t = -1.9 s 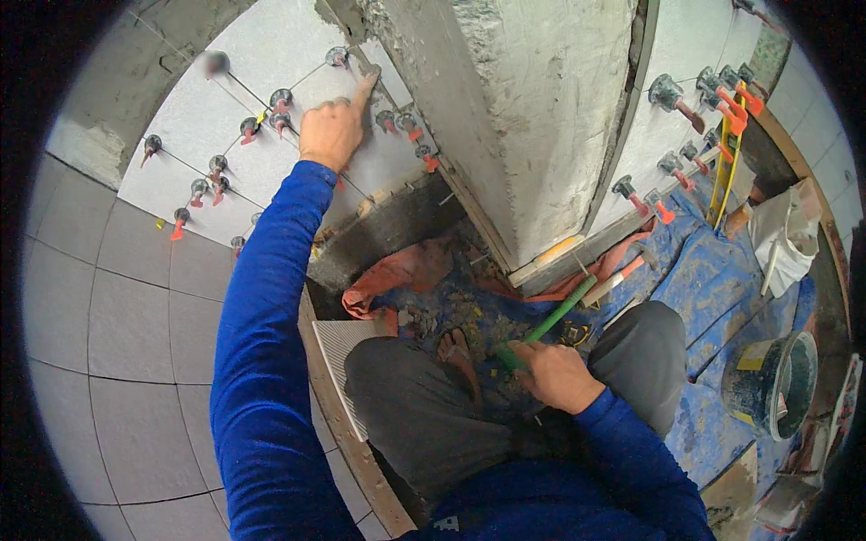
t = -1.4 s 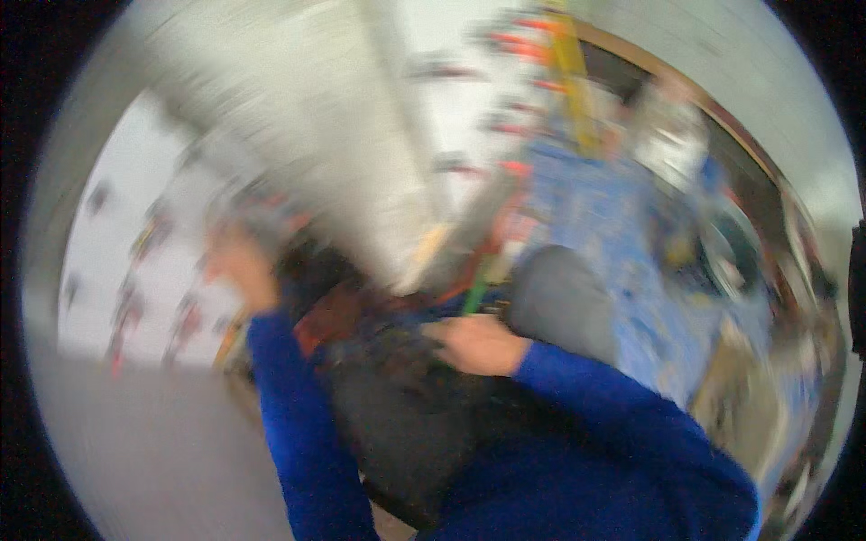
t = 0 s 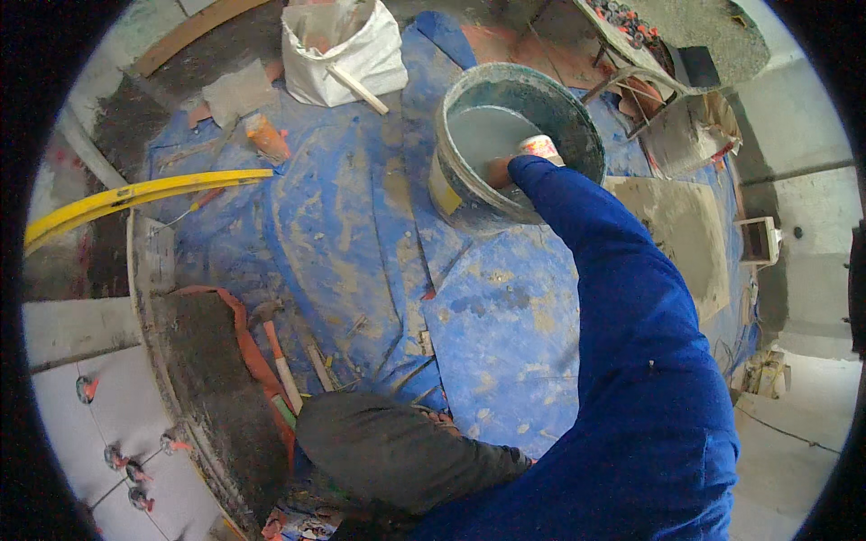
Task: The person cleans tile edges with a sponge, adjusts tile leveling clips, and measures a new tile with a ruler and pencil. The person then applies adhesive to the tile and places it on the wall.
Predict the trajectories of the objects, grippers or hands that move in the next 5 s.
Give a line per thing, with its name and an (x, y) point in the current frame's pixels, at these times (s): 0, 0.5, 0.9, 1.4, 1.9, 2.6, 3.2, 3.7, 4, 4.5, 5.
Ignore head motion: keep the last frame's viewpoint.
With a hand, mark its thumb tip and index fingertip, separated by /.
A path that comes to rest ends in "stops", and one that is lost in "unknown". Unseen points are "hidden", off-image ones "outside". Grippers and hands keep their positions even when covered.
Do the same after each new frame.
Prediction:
blue sponge: hidden hidden hidden (494, 161) (500, 146) (502, 144) (498, 184) (500, 160) (507, 167) (528, 143) (424, 318)
left hand: outside outside (264, 539)/outside (331, 293)/(316, 238) (508, 160)/(503, 147) (508, 176)/(512, 175) (465, 131)/(470, 147) (501, 148)/(500, 148) (491, 134)/(500, 139) (315, 209)/(360, 164) (261, 470)/(243, 439)
right hand: (500, 179)/(513, 171) (476, 205)/(477, 197) (479, 204)/(477, 192) (499, 141)/(492, 136) (512, 117)/(491, 120) (495, 136)/(504, 132) (482, 180)/(486, 159) (495, 138)/(498, 128) (500, 144)/(484, 125) (510, 142)/(513, 134) (519, 136)/(532, 125)

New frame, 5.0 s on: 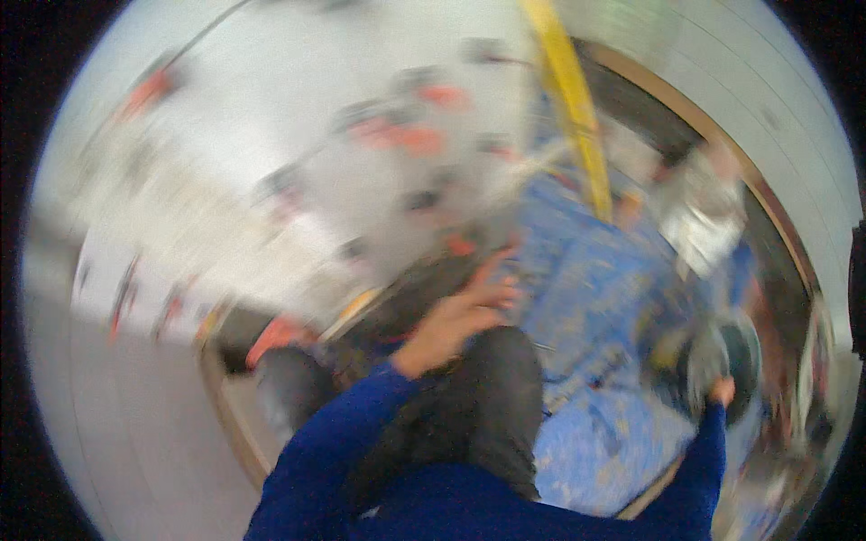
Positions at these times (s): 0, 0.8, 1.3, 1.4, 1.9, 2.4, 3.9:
blue sponge: (630, 384) (263, 332) (259, 323) (251, 305) (211, 212) (246, 242) (214, 195)
left hand: (491, 323)/(508, 301) (266, 342)/(278, 312) (259, 326)/(231, 314) (250, 311)/(224, 294) (214, 226)/(213, 207) (247, 251)/(241, 240) (206, 192)/(199, 197)
right hand: (713, 373)/(723, 376) (276, 364)/(242, 331) (305, 380)/(271, 333) (309, 382)/(281, 335) (305, 367)/(279, 323) (307, 359)/(279, 317) (312, 358)/(294, 321)

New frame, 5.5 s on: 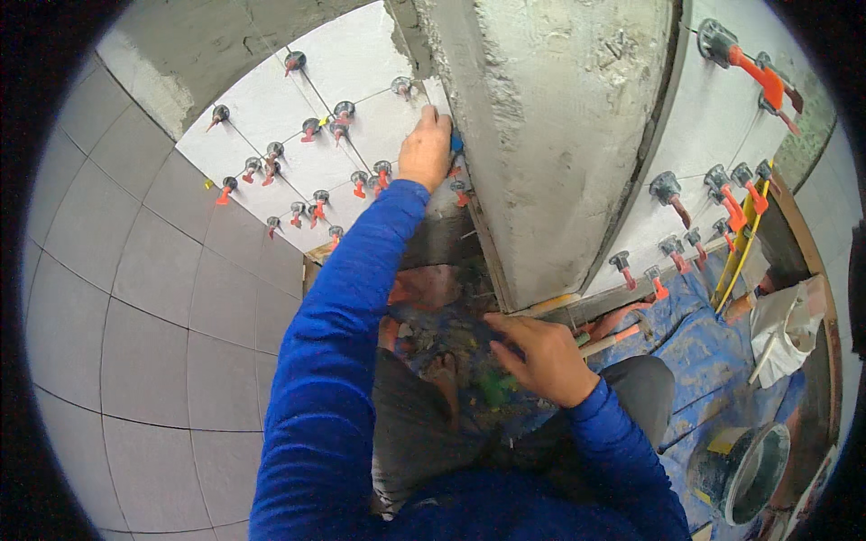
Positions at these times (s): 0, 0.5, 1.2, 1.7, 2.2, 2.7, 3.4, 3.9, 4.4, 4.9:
blue sponge: (453, 142) (456, 136) (414, 144) (434, 113) (431, 98) (434, 152) (413, 205) (430, 116) (428, 87) (429, 163)
left hand: (443, 144)/(443, 134) (447, 136)/(444, 130) (408, 139)/(392, 128) (431, 119)/(419, 105) (432, 109)/(426, 89) (425, 146)/(414, 131) (403, 189)/(409, 187) (385, 167)/(430, 156) (383, 172)/(413, 165) (394, 170)/(421, 168)
right hand: (498, 348)/(492, 316) (498, 340)/(492, 309) (503, 345)/(500, 315) (506, 347)/(503, 315) (507, 350)/(502, 319) (508, 350)/(506, 321) (414, 260)/(404, 198) (442, 148)/(444, 115) (450, 110)/(439, 87) (430, 196)/(427, 155)

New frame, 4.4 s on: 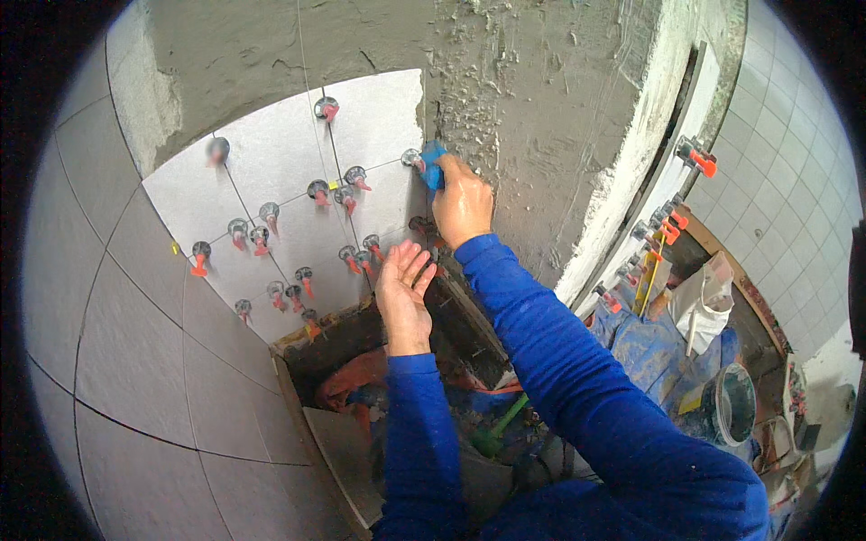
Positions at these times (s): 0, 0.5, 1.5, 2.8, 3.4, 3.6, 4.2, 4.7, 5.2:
blue sponge: (433, 165) (436, 238) (408, 278) (726, 401) hidden hidden hidden hidden hidden
left hand: (387, 249)/(405, 243) (405, 245)/(415, 245) (387, 266)/(382, 255) (431, 215)/(422, 192) (424, 192)/(430, 155) (423, 193)/(431, 155) (430, 198)/(433, 156) (410, 200)/(421, 178) (429, 216)/(411, 208)
right hand: (447, 188)/(441, 166) (445, 269)/(449, 230) (426, 308)/(437, 280) (615, 378)/(627, 362) (618, 381)/(628, 365) (617, 381)/(626, 365) (612, 378)/(619, 363) stops

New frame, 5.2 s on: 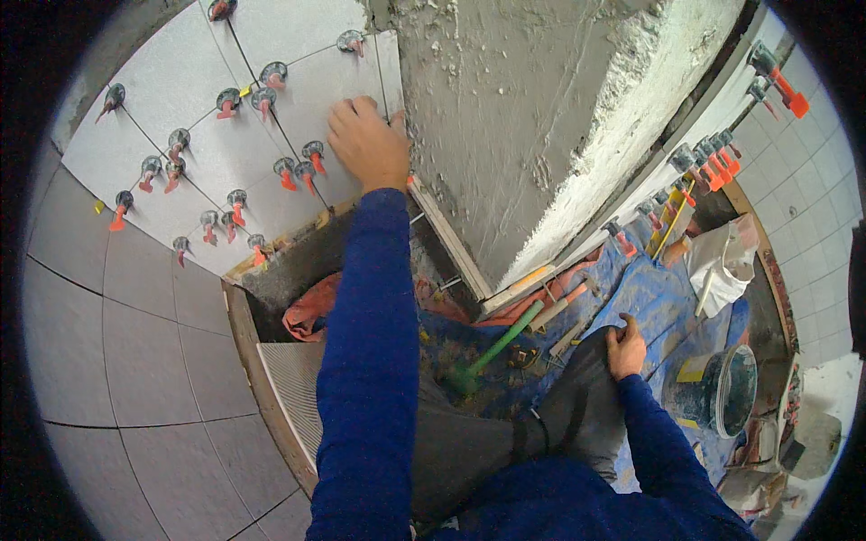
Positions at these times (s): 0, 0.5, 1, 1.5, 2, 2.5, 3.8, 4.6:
left hand: (396, 115)/(370, 105) (401, 117)/(375, 116) (398, 118)/(376, 115) (394, 114)/(371, 116) (372, 106)/(339, 114) (364, 112)/(338, 115) (378, 65)/(342, 84) (367, 154)/(375, 149)
right hand: (613, 331)/(622, 316) (616, 332)/(625, 318) (616, 332)/(625, 318) (616, 332)/(626, 319) (607, 331)/(616, 316) (600, 328)/(609, 313) (599, 326)/(608, 311) (595, 314)/(605, 302)

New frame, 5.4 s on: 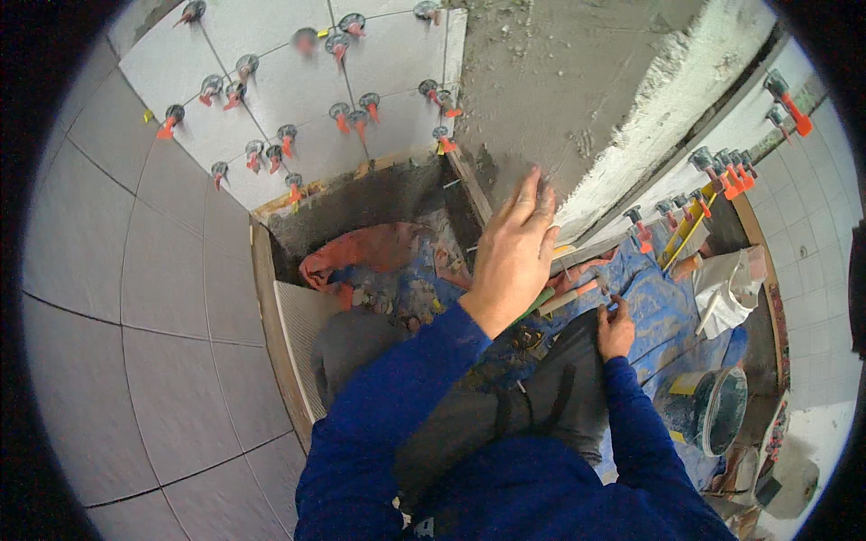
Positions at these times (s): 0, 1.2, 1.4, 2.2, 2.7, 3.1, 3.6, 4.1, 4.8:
left hand: (553, 229)/(549, 195) (384, 308)/(375, 293) (375, 308)/(369, 305) (423, 125)/(421, 144) (441, 114)/(458, 118) (436, 106)/(461, 110) (423, 108)/(430, 113) stops
right hand: (602, 308)/(614, 297) (632, 333)/(639, 327) (623, 332)/(633, 322) (452, 142)/(451, 131) (454, 131)/(457, 123) (449, 123)/(444, 122) (456, 96)/(461, 98) (459, 92)/(463, 96) (456, 93)/(460, 90)

